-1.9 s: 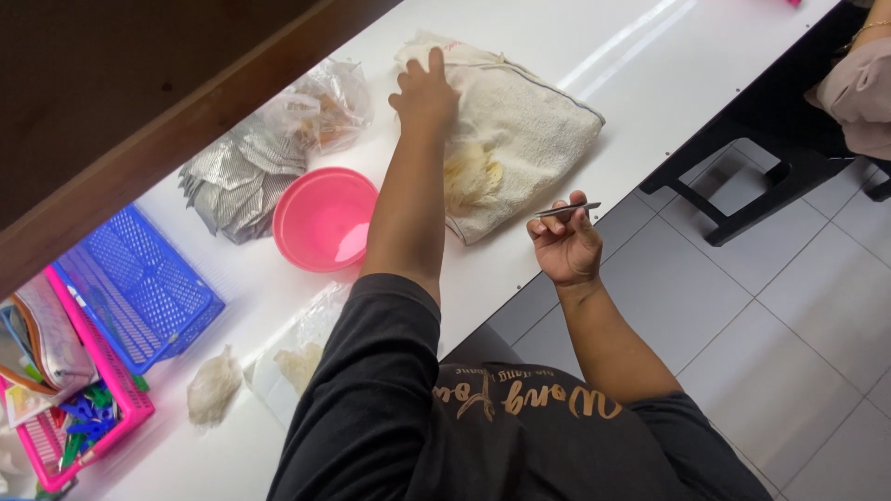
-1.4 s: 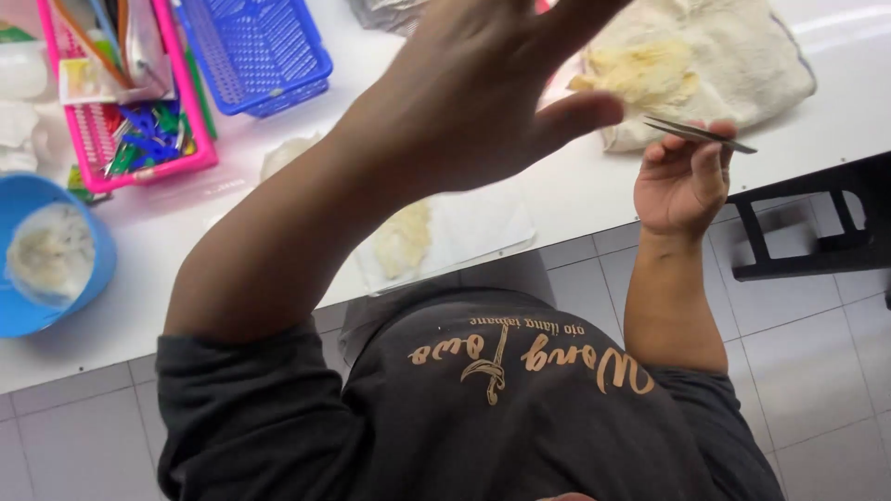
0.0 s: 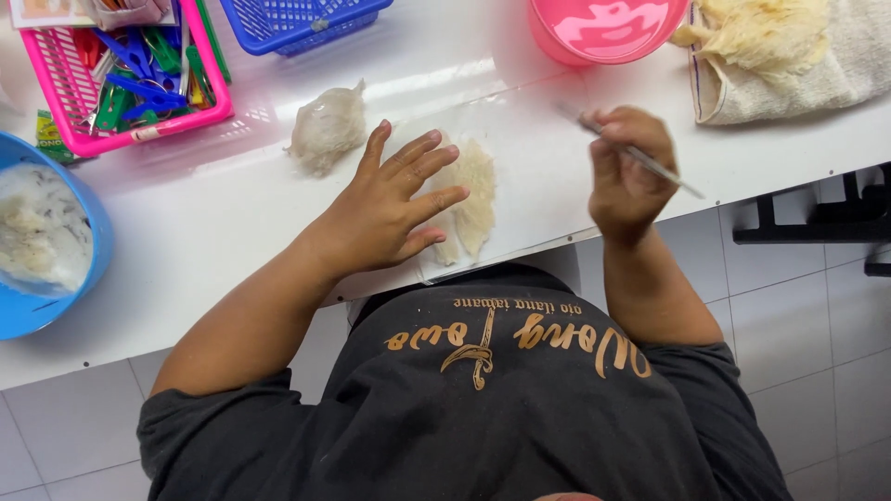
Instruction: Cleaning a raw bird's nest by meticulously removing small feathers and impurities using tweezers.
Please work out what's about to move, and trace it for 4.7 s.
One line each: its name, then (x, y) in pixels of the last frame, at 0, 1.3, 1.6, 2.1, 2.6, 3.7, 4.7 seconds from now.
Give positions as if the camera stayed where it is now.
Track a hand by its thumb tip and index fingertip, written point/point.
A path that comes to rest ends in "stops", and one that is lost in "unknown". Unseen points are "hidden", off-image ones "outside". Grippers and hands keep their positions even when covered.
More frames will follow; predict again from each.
metal tweezers: (633, 153) (568, 185) (545, 204) (539, 207) (539, 207) (536, 209) (547, 209)
left hand: (446, 232)/(465, 191) (462, 242)/(476, 205) (468, 252)/(487, 204) (469, 248)/(486, 204) (469, 248)/(486, 204) (467, 248)/(484, 203) (471, 253)/(492, 206)
right hand: (595, 144)/(607, 130) (549, 186)/(550, 178) (516, 200)/(526, 197) (510, 201)/(520, 196) (511, 199)/(516, 196) (508, 203)/(515, 201) (519, 200)/(528, 199)

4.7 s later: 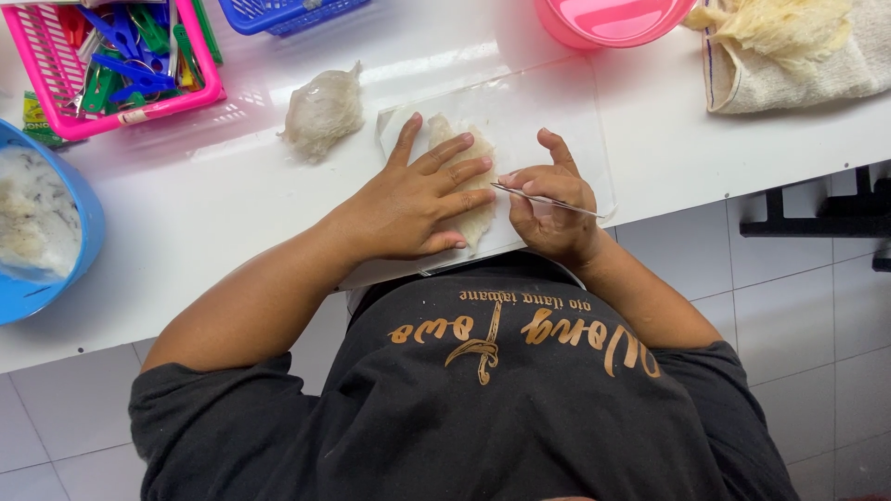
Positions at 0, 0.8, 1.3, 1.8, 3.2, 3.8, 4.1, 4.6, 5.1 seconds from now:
metal tweezers: (547, 200) (542, 194) (547, 198) hidden (546, 234) (546, 233) (548, 235) stops
left hand: (468, 245)/(491, 195) (469, 243)/(496, 191) (467, 243)/(494, 190) (456, 215)/(473, 173) (470, 258)/(491, 195) stops

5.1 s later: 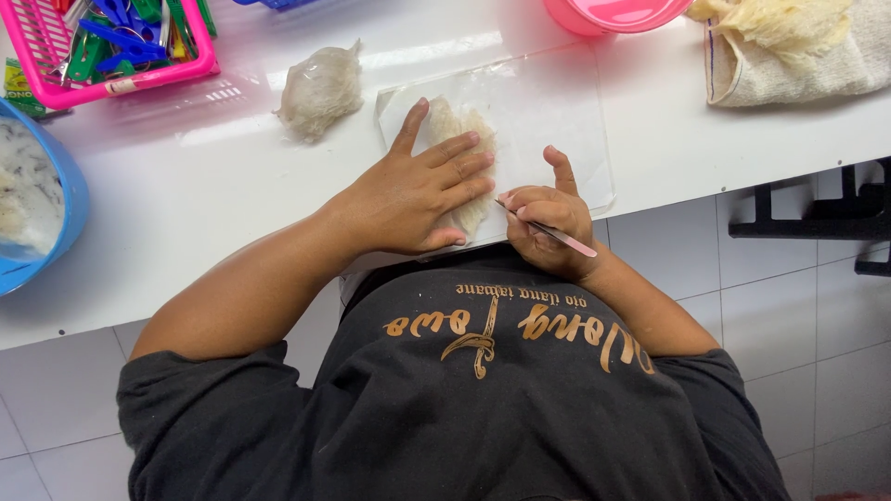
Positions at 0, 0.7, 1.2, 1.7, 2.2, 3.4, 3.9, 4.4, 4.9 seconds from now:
metal tweezers: (547, 228) (545, 228) (545, 226) (697, 2) (553, 122) (521, 140) (520, 134) (529, 134) (528, 127)
left hand: (465, 242)/(488, 181) (467, 241)/(489, 180) (467, 242)/(489, 181) (451, 206)/(469, 143) (447, 212)/(463, 155) (451, 206)/(449, 161) stops
right hand: (512, 209)/(523, 217) (511, 210)/(521, 219) (512, 207)/(521, 217) outside/(665, 9) (518, 122)/(527, 113) (489, 134)/(497, 136) (489, 127)/(497, 129) (487, 130)/(506, 130) (488, 127)/(505, 130)

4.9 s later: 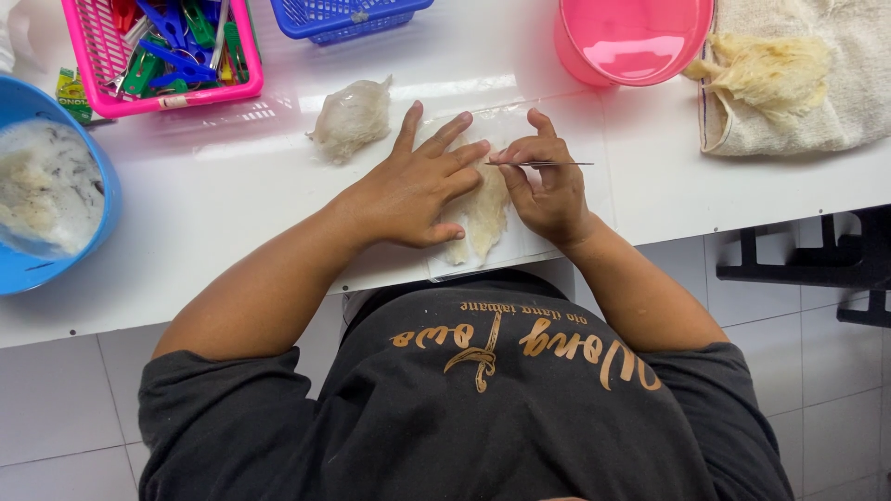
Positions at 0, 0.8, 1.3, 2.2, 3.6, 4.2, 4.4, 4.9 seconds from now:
metal tweezers: (540, 163) (847, 154) (759, 190) (647, 236) (517, 179) (518, 176) (511, 178) (510, 178)
left hand: (462, 235)/(466, 188) (443, 217)/(464, 163) (351, 246)/(329, 179) (425, 210)/(451, 173) (435, 236)/(463, 185) stops
right hand: (503, 161)/(519, 165) (785, 133)/(793, 135) (589, 305)/(588, 284) (620, 233)/(610, 235) (491, 172)/(499, 174) stops

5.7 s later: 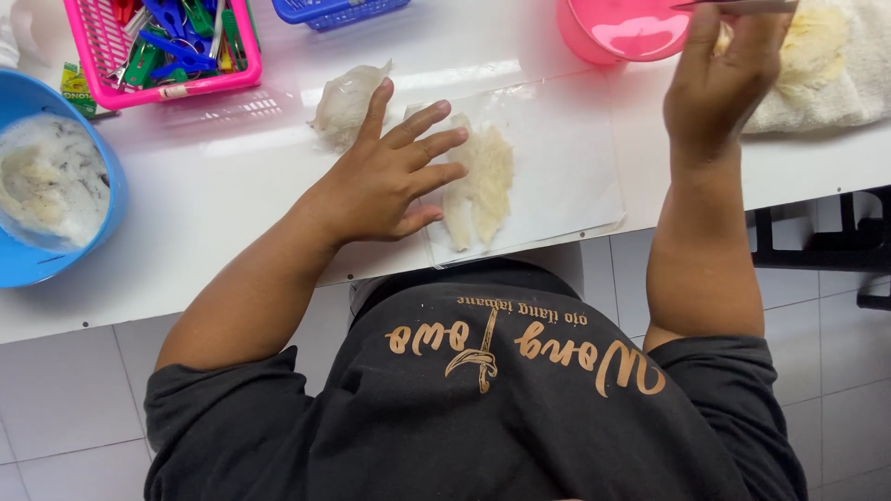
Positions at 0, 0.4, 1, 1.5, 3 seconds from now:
metal tweezers: (735, 6) (562, 165) (554, 173) (564, 175) (724, 240)
left hand: (438, 214)/(459, 172) (459, 239)/(488, 183) (458, 241)/(486, 184) (461, 242)/(491, 183) (581, 327)/(648, 275)
right hand: (721, 16)/(716, 8) (533, 161)/(549, 158) (524, 166)/(533, 169) (535, 164)/(549, 165) (727, 250)/(709, 259)

